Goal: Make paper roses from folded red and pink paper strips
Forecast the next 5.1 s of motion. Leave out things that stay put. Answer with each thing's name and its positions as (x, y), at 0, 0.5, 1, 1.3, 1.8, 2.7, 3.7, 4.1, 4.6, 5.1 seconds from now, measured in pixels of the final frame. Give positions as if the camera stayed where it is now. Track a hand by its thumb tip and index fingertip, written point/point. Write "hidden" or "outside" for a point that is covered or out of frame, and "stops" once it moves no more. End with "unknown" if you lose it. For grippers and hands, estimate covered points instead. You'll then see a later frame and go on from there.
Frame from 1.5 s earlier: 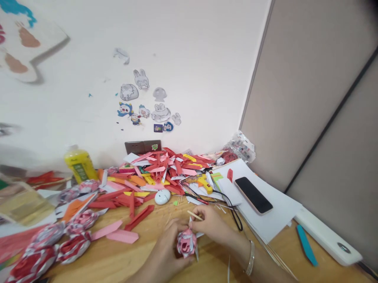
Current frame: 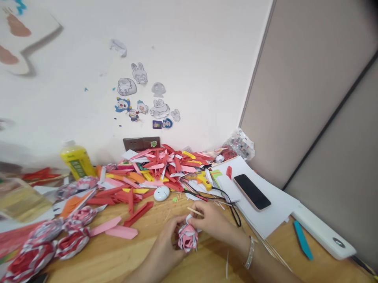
pink and white paper rose: (188, 237) (190, 238) (192, 239) (193, 243) (192, 242) (189, 235) (185, 231) (183, 224) stops
left hand: (191, 247)/(191, 220) (192, 247)/(194, 220) (195, 250)/(195, 230) (196, 253)/(196, 234) (194, 253)/(197, 233) (191, 244)/(194, 223) (188, 239)/(189, 222) (186, 230)/(185, 215) (183, 227)/(180, 208) (184, 229)/(184, 216)
right hand: (192, 221)/(195, 220) (189, 222)/(192, 223) (193, 222)/(191, 227) (194, 225)/(193, 226) (195, 226)/(193, 226) (195, 221)/(189, 219) (190, 219)/(188, 224) (192, 220)/(182, 210) (189, 219)/(180, 213) (190, 221)/(181, 217)

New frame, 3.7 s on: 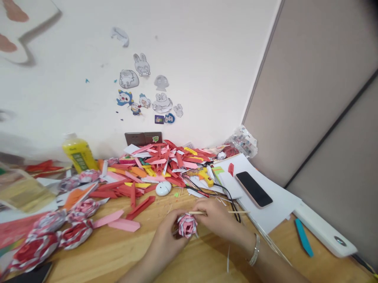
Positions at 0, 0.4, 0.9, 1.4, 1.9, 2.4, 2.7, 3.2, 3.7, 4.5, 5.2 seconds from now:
pink and white paper rose: (187, 226) (185, 218) (183, 215) (185, 216) (186, 217) (185, 217) (183, 215) (184, 215) (186, 220) (187, 223) (188, 224)
thin wooden stick: (204, 212) (203, 210) (202, 210) (204, 212) (203, 211) (203, 212) (203, 212) (207, 208) (227, 208) stops
left hand: (190, 233)/(191, 217) (187, 225)/(186, 209) (185, 221)/(182, 203) (186, 224)/(186, 211) (187, 224)/(187, 212) (185, 224)/(186, 214) (184, 221)/(184, 212) (185, 221)/(179, 203) (187, 226)/(184, 208) (186, 229)/(186, 209) (185, 230)/(189, 210)
right hand: (192, 213)/(190, 219) (194, 215)/(184, 205) (191, 214)/(182, 208) (193, 215)/(183, 212) (192, 215)/(184, 206) (191, 215)/(186, 207) (191, 213)/(186, 206) (197, 199)/(192, 197) (190, 210)/(187, 212) (191, 211)/(187, 213) (191, 212)/(193, 214)

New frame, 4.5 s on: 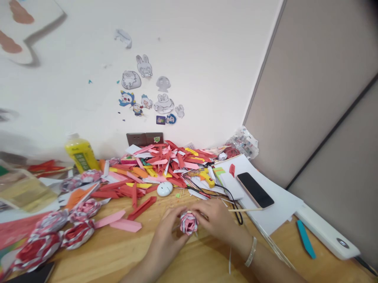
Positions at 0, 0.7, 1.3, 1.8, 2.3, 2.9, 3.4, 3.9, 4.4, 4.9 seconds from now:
thin wooden stick: (230, 211) (231, 209) (227, 206) (227, 204) (227, 204) (226, 203) (227, 202) (209, 203) (207, 209) (207, 210)
right hand: (193, 212)/(189, 213) (193, 213)/(194, 215) (194, 215)/(194, 214) (195, 215)/(194, 216) (193, 216)/(193, 215) (194, 215)/(193, 214) (194, 216)/(194, 216) (202, 201)/(197, 201) (196, 210)/(192, 209) (193, 210)/(193, 211)

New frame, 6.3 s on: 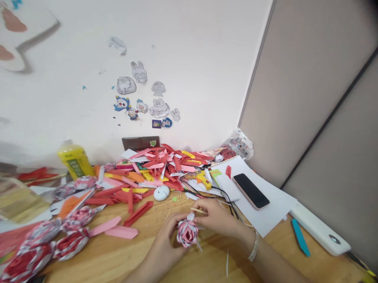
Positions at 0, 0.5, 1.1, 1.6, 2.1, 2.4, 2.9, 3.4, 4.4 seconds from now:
pink and white paper rose: (187, 233) (186, 231) (186, 230) (188, 233) (182, 231) (181, 222) (180, 222) (179, 224) (184, 227)
thin wooden stick: (204, 212) (203, 215) (202, 212) (202, 214) (202, 220) (202, 217) (203, 211) (200, 217) (226, 213)
left hand: (191, 242)/(191, 219) (187, 240)/(192, 217) (187, 239)/(191, 219) (188, 240)/(194, 221) (181, 237)/(187, 221) (184, 229)/(182, 211) (185, 229)/(185, 212) (183, 229)/(181, 212) (187, 236)/(189, 215)
right hand: (194, 221)/(194, 219) (193, 218)/(192, 219) (195, 217)/(192, 221) (194, 219)/(196, 224) (190, 223)/(183, 227) (189, 219)/(179, 213) (189, 213)/(183, 216) (188, 216)/(180, 221) (188, 217)/(183, 215)

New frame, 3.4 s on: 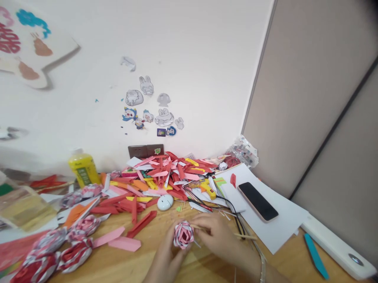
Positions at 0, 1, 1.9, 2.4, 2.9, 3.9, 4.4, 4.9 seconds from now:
pink and white paper rose: (184, 235) (188, 239) stops
thin wooden stick: (206, 229) (233, 225) (231, 221) (233, 223) (232, 222) (273, 227) (236, 223) (237, 226)
left hand: (187, 241)/(185, 222) (191, 249)/(193, 226) (192, 253)/(194, 227) (192, 252)/(195, 227) (190, 250)/(191, 225) stops
right hand: (193, 227)/(185, 233) (193, 228)/(188, 226) (196, 226)/(197, 234) (195, 229)/(199, 233) (195, 222)/(195, 225) (229, 193)/(229, 188) (202, 219)/(198, 218) (197, 223)/(196, 210)

